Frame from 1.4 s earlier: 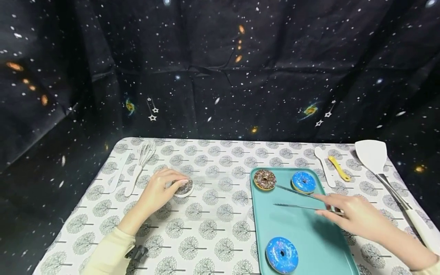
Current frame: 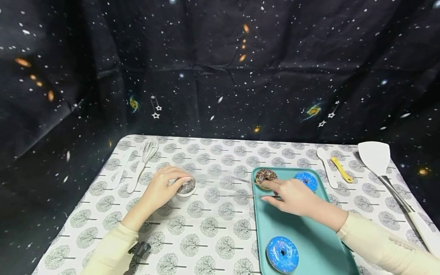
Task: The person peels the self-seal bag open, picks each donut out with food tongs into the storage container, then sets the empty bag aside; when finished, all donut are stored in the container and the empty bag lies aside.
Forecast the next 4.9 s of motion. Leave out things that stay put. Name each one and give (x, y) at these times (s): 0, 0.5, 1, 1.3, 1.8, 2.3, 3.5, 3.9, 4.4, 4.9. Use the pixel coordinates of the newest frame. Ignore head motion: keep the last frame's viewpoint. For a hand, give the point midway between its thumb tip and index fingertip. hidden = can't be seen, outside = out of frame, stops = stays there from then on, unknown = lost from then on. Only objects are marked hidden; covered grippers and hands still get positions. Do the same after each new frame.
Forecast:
metal food tongs: (261, 190) (285, 196) (250, 191) (229, 190) (217, 186) (215, 188) (263, 198) (291, 204) (345, 228) (378, 263)
chocolate sprinkled donut with white base: (186, 186) (186, 186) (186, 186) (186, 186) (186, 186) (185, 185) (226, 194) (250, 192) (300, 215) (327, 250)
left hand: (189, 177) (191, 177) (192, 179) (193, 179) (194, 179) (194, 179) (191, 180) (191, 181) (194, 182) (196, 186)
right hand: (259, 190) (278, 194) (248, 192) (230, 189) (218, 186) (214, 187) (260, 199) (289, 204) (348, 231) (383, 264)

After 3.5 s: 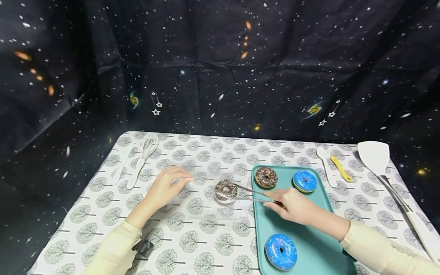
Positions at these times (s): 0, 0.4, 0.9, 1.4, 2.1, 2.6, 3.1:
metal food tongs: (263, 196) (291, 202) (344, 226) (376, 261) (384, 264) (378, 240) (372, 219)
chocolate sprinkled donut with white base: (225, 192) (250, 190) (299, 213) (325, 248) stops
clear self-seal plastic bag: (206, 194) (204, 195) (207, 196) (207, 198) (206, 205) stops
left hand: (191, 177) (191, 178) (195, 180) (196, 183) (198, 189) stops
right hand: (260, 197) (289, 202) (347, 229) (380, 262) (384, 260) unknown

